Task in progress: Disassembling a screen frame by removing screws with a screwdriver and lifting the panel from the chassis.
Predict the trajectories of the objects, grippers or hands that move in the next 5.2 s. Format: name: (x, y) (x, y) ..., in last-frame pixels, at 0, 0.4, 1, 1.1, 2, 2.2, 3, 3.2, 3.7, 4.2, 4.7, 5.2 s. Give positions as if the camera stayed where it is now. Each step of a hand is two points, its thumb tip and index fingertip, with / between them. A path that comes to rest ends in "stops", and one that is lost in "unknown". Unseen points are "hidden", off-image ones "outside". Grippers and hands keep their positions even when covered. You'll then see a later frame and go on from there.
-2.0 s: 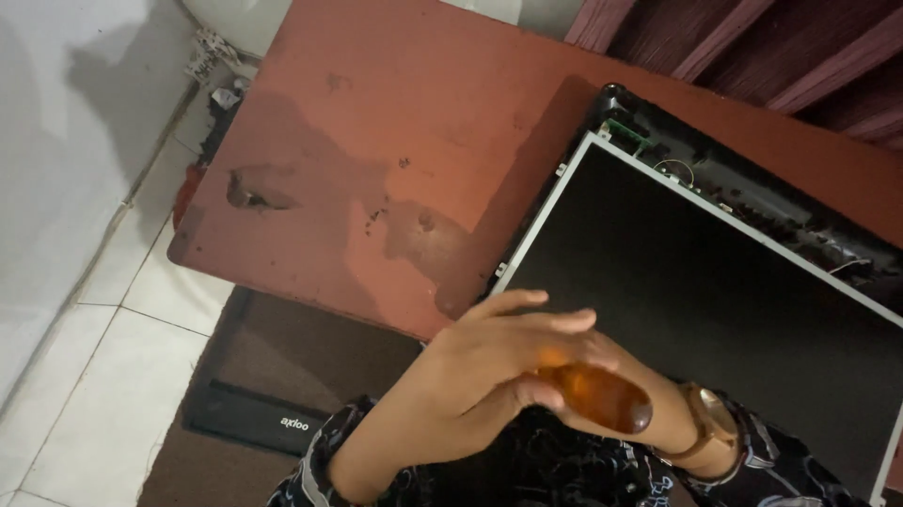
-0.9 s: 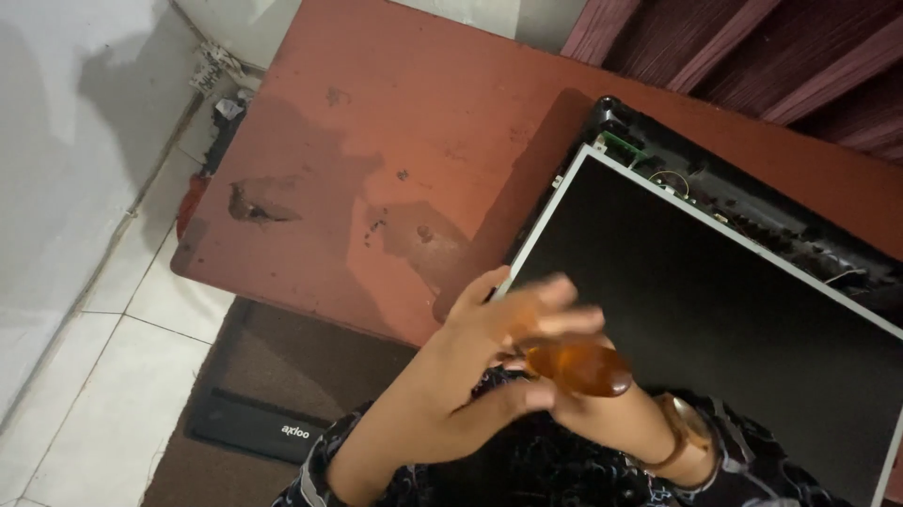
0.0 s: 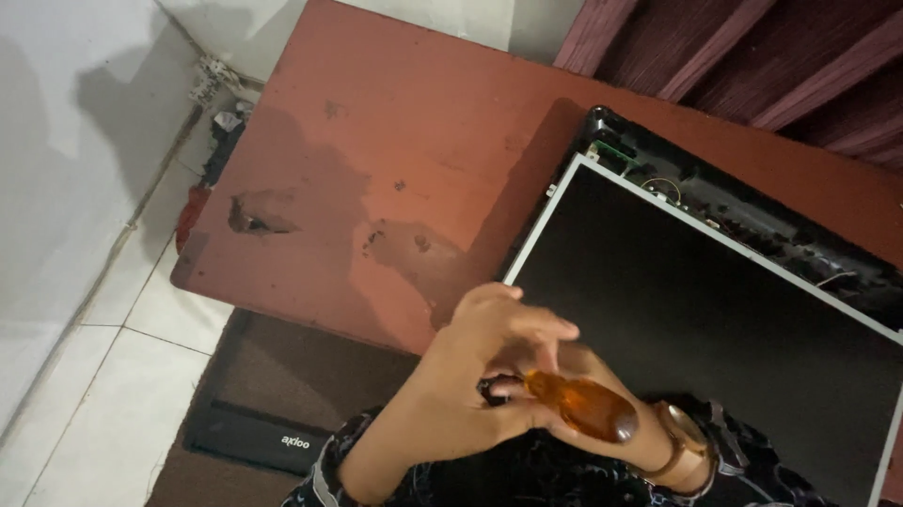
large orange-handled screwdriver: (557, 394) (593, 361) (585, 353) (582, 351) (567, 342) (570, 345) (697, 253) (680, 252) (666, 263) (621, 284) (597, 292) (542, 249)
tiny dark screw: hidden hidden hidden hidden hidden (480, 368) (393, 190) (395, 190) (397, 187) hidden hidden hidden
left hand: (564, 417)/(569, 338) (503, 382)/(492, 320) (478, 363)/(476, 348) (477, 363)/(477, 351) (482, 370)/(475, 359) (479, 367)/(475, 361) (387, 190)/(388, 187) (389, 191)/(392, 186) (392, 189)/(393, 181) (436, 194)/(453, 178) (558, 269)/(621, 237) (567, 294)/(547, 213)
right hand: (510, 390)/(507, 366) (542, 366)/(508, 360) (537, 361)/(499, 349) (533, 363)/(493, 343) (504, 366)/(487, 361) (504, 370)/(487, 353) (560, 267)/(552, 268) (549, 271)/(539, 268) (537, 282)/(528, 274) (516, 294)/(498, 283) (523, 302)/(519, 279) (497, 290)/(488, 284)

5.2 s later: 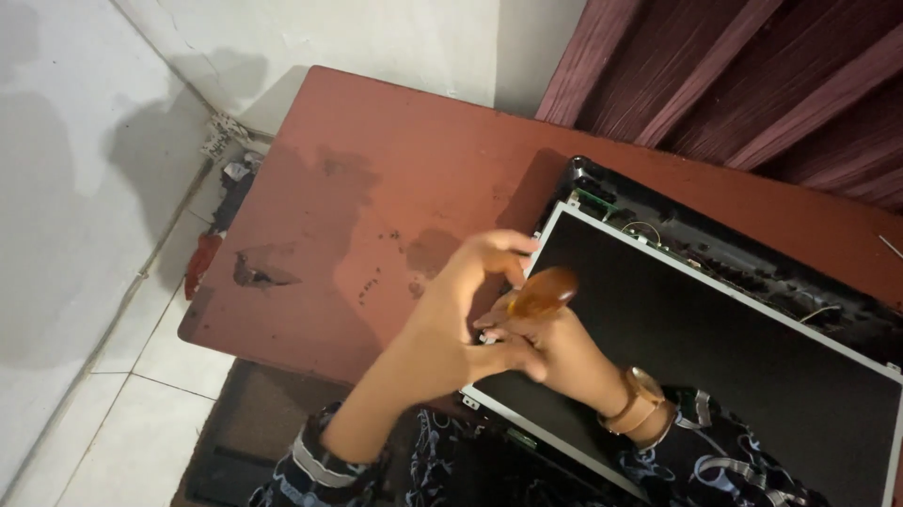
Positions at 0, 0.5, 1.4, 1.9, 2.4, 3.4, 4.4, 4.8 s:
large orange-handled screwdriver: (531, 301) (518, 313) (519, 306) (547, 325) (539, 308) (577, 303) (653, 264) (750, 231)
tiny dark screw: hidden hidden hidden hidden hidden (481, 335) (395, 238) (398, 236)
left hand: (545, 357)/(525, 281) (539, 348)/(510, 313) (547, 352)/(540, 300) (528, 320)/(559, 290) (521, 329)/(555, 252) (489, 334)/(485, 335) (391, 238)/(390, 238) (383, 228)/(383, 223)
right hand: (490, 342)/(482, 335) (498, 347)/(508, 357) (489, 343)/(480, 316) (512, 322)/(500, 315) (512, 328)/(498, 325) (513, 332)/(492, 316) (553, 272)/(558, 267) (637, 224)/(650, 220)

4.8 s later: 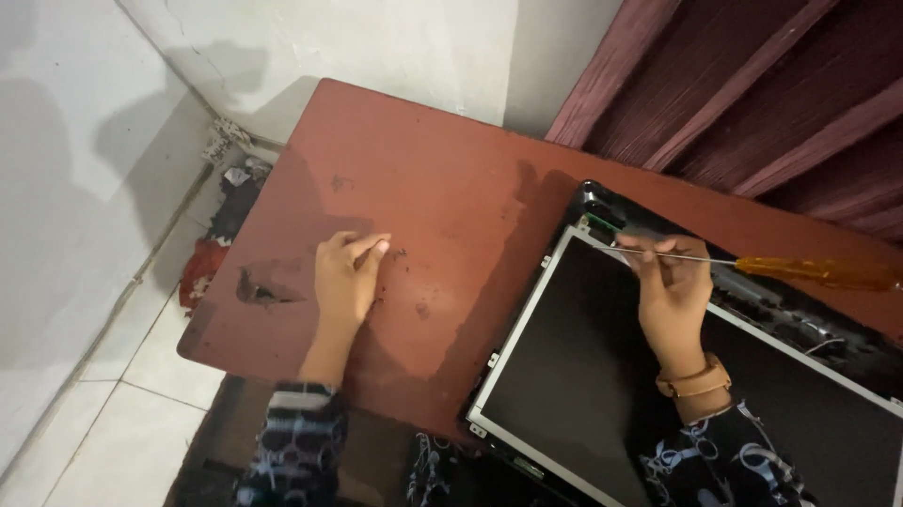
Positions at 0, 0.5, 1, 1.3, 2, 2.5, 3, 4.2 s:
large orange-handled screwdriver: (762, 266) (729, 287) (660, 358) (640, 385) (564, 382) (531, 377) (523, 372) (548, 363)
silver-framed LCD panel: (684, 410) (693, 421) (688, 444) stops
black computer chassis: (748, 289) (739, 286) (664, 287) (660, 286) stops
left hand: (388, 245)/(388, 240) (505, 417)/(483, 366) outside/(488, 473) (484, 505)/(489, 475) (526, 396)/(557, 330) (564, 430)/(551, 354) (531, 411)/(548, 364) (489, 391)/(493, 382)
right hand: (648, 252)/(661, 249) (623, 285)/(622, 283) (579, 376)/(549, 381) (556, 390)/(539, 394) (513, 417)/(512, 403) (494, 416)/(469, 361) (513, 400)/(499, 366) (519, 393)/(510, 379)

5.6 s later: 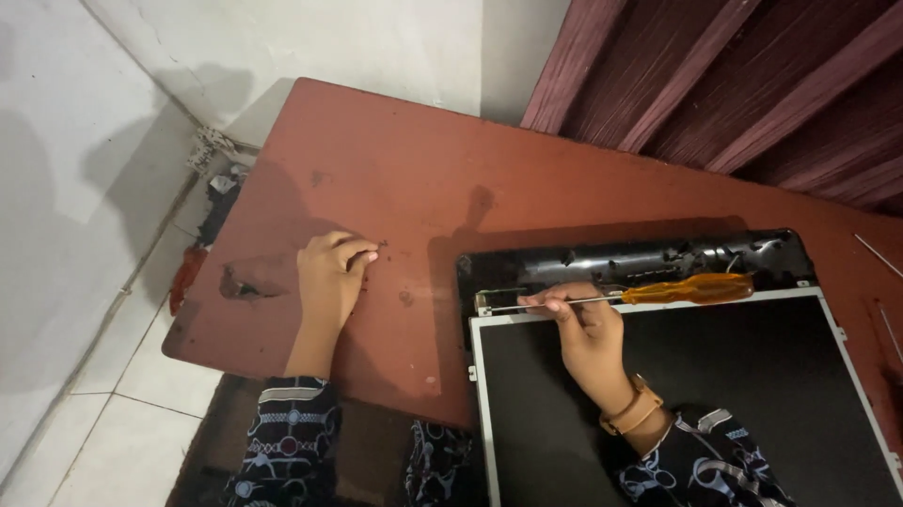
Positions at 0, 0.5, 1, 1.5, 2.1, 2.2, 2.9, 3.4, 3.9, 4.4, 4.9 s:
large orange-handled screwdriver: (642, 294) (637, 301) (641, 318) (628, 308) (505, 268) (524, 287) (537, 263) (547, 263) (547, 278) (560, 263) (551, 276)
left hand: (374, 253)/(373, 253) (365, 246)/(366, 240) (368, 259)/(368, 255) (396, 263)/(403, 255) (549, 299)/(519, 222) (533, 323)/(525, 190) (542, 314)/(525, 199) (544, 289)/(531, 243) (525, 272)/(528, 252) (507, 277)/(523, 257) (483, 285)/(507, 280)
right hand: (554, 294)/(553, 299) (541, 302)/(541, 306) (537, 309)/(537, 309) (540, 306)/(526, 305) (494, 300)/(500, 296) (489, 295)/(487, 278) (514, 282)/(498, 272) (509, 292)/(504, 286) (515, 290)/(512, 271) (522, 285)/(521, 266) (538, 284)/(526, 283)

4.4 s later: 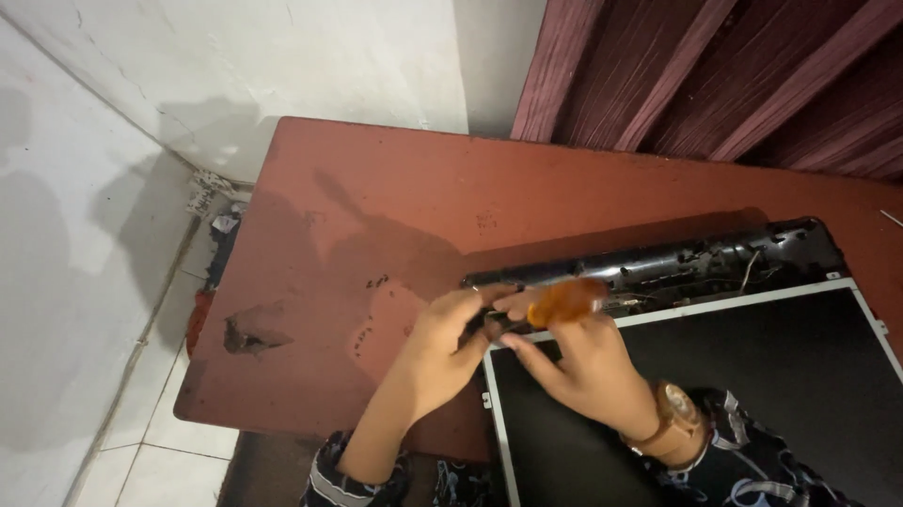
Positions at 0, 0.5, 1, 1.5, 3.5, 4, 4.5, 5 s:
large orange-handled screwdriver: (553, 307) (550, 318) (570, 314) (588, 313) (816, 321) (755, 280) (641, 282) outside
silver-framed LCD panel: (701, 431) (701, 431) (701, 431) (701, 431) (709, 430) (746, 407) (684, 372) (636, 348)
black computer chassis: (659, 275) (659, 275) (659, 275) (659, 275) (546, 378) (581, 409) (694, 250) (638, 229)
left hand: (500, 323)/(514, 300) (479, 327)/(504, 319) (474, 328)/(482, 311) (481, 329)/(484, 328) unknown
right hand: (515, 335)/(513, 313) (534, 327)/(521, 328) (542, 322)/(526, 320) (543, 320)/(529, 321) (803, 316)/(801, 310) (719, 256)/(727, 249) (619, 282)/(606, 263) outside

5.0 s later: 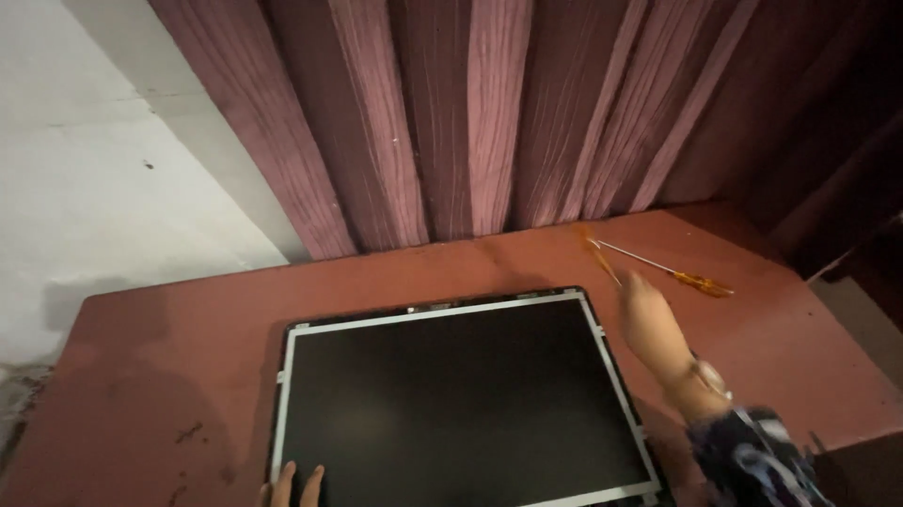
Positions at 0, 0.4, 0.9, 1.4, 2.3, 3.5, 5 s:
large orange-handled screwdriver: (614, 276) (623, 336) (614, 354) (614, 354) (614, 354) (614, 354) hidden
silver-framed LCD panel: (459, 411) (445, 404) (437, 404) (436, 401) (421, 383) (501, 373) (340, 404)
black computer chassis: (444, 304) outside outside (473, 473) stops
left hand: (336, 490)/(323, 462) (347, 487)/(343, 456) outside/(314, 476) outside/(378, 504) (302, 428)/(277, 399) (314, 384)/(274, 383) (314, 359)/(293, 348)
right hand: (632, 296)/(618, 278) (629, 360)/(630, 336) (616, 440)/(623, 392) (516, 495)/(492, 448) (628, 299)/(606, 324) (727, 319)/(685, 322) (382, 448)/(380, 440)

